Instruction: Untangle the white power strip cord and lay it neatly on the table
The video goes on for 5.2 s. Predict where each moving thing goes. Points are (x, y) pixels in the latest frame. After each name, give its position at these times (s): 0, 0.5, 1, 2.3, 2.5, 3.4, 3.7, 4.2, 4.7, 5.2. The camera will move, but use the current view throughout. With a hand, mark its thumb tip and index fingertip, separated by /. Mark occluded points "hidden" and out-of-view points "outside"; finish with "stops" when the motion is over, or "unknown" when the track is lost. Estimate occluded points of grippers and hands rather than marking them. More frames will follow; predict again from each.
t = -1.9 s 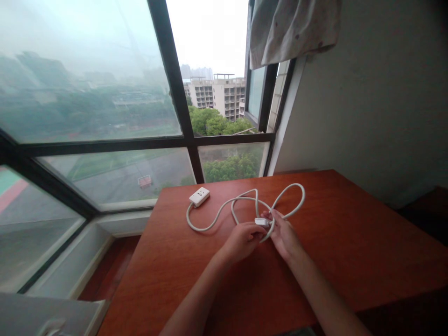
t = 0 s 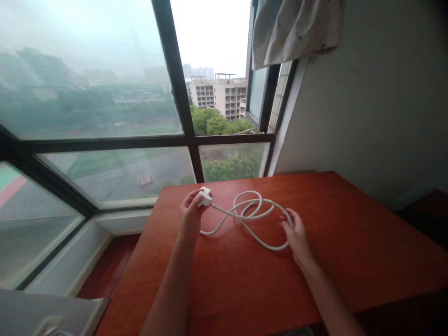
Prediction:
white power strip with cord: (246, 217) (244, 225) (242, 221) (253, 221) (252, 220) (253, 222) (253, 222) (251, 220) (251, 207) (237, 204)
left hand: (202, 195)/(203, 191) (225, 203)/(225, 201) (220, 199)/(224, 201) (239, 220)/(241, 222) (236, 219)/(239, 219) (235, 221)/(235, 220) (235, 222)/(235, 220) (235, 222)/(231, 228) (234, 215)/(236, 220) (164, 200)/(163, 200)
right hand: (283, 221)/(286, 210) (276, 241)/(259, 227) (273, 221)/(266, 216) (344, 164)/(351, 153) (340, 175)/(340, 168) (327, 204)/(324, 204) (317, 207)/(316, 206) (270, 238)/(270, 242) (292, 196)/(287, 200) (286, 200)/(282, 200)

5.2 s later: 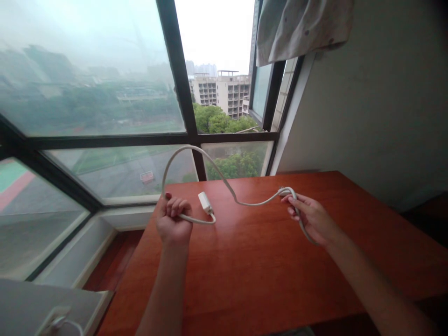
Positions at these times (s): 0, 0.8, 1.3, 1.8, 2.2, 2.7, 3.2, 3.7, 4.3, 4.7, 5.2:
white power strip with cord: (239, 203) (250, 206) (252, 225) (254, 227) (259, 224) (252, 217) (234, 146) (221, 105) (260, 132) (271, 168) (271, 192)
left hand: (167, 197)/(166, 197) (177, 224)/(176, 233) (191, 227)/(184, 237) (211, 218)/(210, 221) (241, 220)/(242, 212) (232, 217)/(235, 221) (235, 219)/(237, 217) (257, 239)/(266, 218) (284, 232)/(284, 231) (263, 247)/(262, 250) (250, 236)/(252, 239)
right hand: (289, 199)/(285, 199) (285, 207)/(287, 206) (298, 170)/(297, 182) (295, 184)/(296, 193) (280, 202)/(276, 204) (262, 221)/(262, 221) (256, 166)/(243, 144) (242, 128)/(229, 94) (294, 133)/(293, 112) (320, 165)/(321, 150) (313, 197)/(311, 192)

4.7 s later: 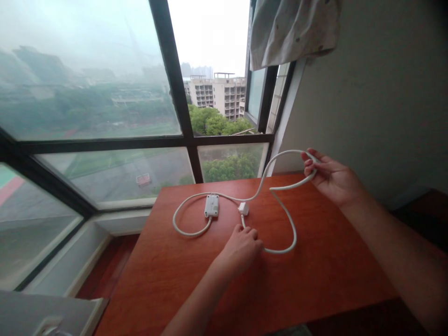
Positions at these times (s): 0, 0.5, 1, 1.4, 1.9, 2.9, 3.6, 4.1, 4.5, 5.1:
white power strip with cord: (266, 170) (267, 194) (263, 199) (261, 202) (257, 213) (259, 192) (255, 245) (260, 255) (258, 262) (259, 262)
left hand: (260, 249)/(258, 251) (246, 238)/(248, 241) (221, 225)/(228, 229) (190, 205)/(195, 209) (196, 204)/(202, 205) (286, 265)/(291, 256) (294, 270)/(296, 264) (244, 237)/(245, 243) (275, 210)/(269, 203) (283, 212)/(287, 207)
right hand: (312, 166)/(313, 152) (308, 198)/(305, 193) (304, 190)/(302, 188) (300, 180)/(302, 188) (295, 184)/(292, 187) (301, 180)/(302, 168) (308, 236)/(301, 238) (314, 265)/(299, 268) (304, 260)/(297, 249) (297, 248)/(293, 242)

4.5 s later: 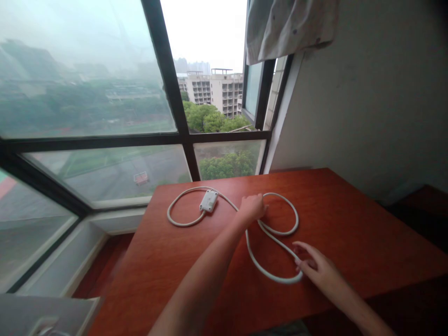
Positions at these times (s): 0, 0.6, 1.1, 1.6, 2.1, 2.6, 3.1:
white power strip with cord: (255, 259) (255, 260) (255, 248) (251, 240) (249, 233) (248, 232) (235, 218)
left hand: (271, 207)/(266, 200) (279, 210)/(284, 204) (231, 244)/(239, 255) (225, 227)/(237, 221) (203, 218)/(203, 208) (204, 221)/(204, 222) (213, 217)/(215, 211)
right hand: (300, 257)/(293, 246) (293, 245)/(289, 239) (288, 233)/(282, 227) (288, 213)/(280, 208) (251, 208)/(248, 205) (288, 235)/(290, 238) (269, 198)/(268, 197)

